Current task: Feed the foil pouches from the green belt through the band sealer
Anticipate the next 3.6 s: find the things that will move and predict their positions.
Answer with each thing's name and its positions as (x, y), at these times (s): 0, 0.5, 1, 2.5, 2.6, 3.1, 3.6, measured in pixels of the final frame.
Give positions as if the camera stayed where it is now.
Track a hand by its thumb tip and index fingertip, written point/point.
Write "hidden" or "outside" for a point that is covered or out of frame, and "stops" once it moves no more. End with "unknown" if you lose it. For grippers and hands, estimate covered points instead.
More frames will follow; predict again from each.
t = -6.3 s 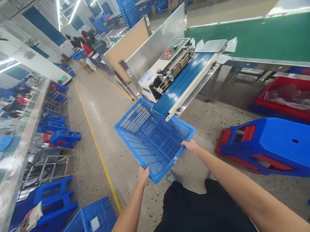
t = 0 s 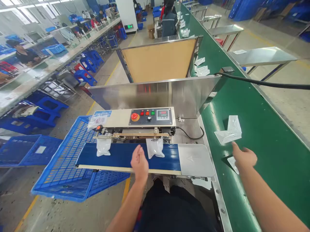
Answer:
silver foil pouch: (233, 164) (234, 144) (235, 135) (154, 149) (148, 149) stops
silver foil pouch: (225, 137) (225, 137) (225, 118) (162, 170) (161, 166) (173, 166) (155, 152)
left hand: (142, 147)/(140, 145) (120, 178)/(120, 178) (132, 178)/(131, 178) (161, 154)/(160, 148) (176, 160)/(177, 154) (177, 149)/(172, 161) (153, 147)/(154, 146)

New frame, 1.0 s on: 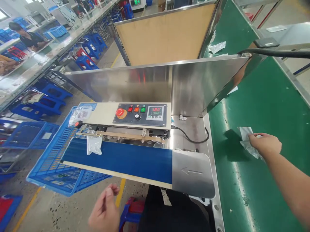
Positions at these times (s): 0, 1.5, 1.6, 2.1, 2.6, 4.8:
silver foil pouch: (252, 149) (139, 158) (132, 155) (132, 155) (132, 155) hidden
silver foil pouch: (247, 135) outside outside outside (131, 170) hidden
left hand: (110, 188)/(112, 187) (147, 165)/(148, 155) (162, 178)/(168, 166) (168, 160)/(161, 173) (139, 154)/(143, 151) outside
right hand: (251, 133)/(254, 137) (166, 154)/(171, 154) (165, 156)/(169, 152) (182, 166)/(185, 169) (166, 149)/(172, 153) unknown

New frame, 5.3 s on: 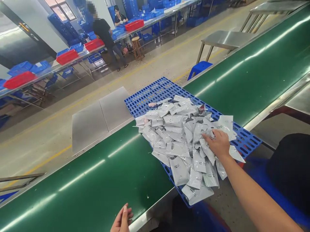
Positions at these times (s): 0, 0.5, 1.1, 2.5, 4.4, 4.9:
bunch of foil pouches: (208, 134) (211, 132) (200, 115) outside outside outside
left hand: (126, 206)/(126, 206) (137, 200)/(136, 199) (168, 189)/(166, 183) unknown
right hand: (202, 133)/(210, 128) (209, 131)/(212, 135) (196, 120)/(205, 127) outside outside/(99, 208) unknown

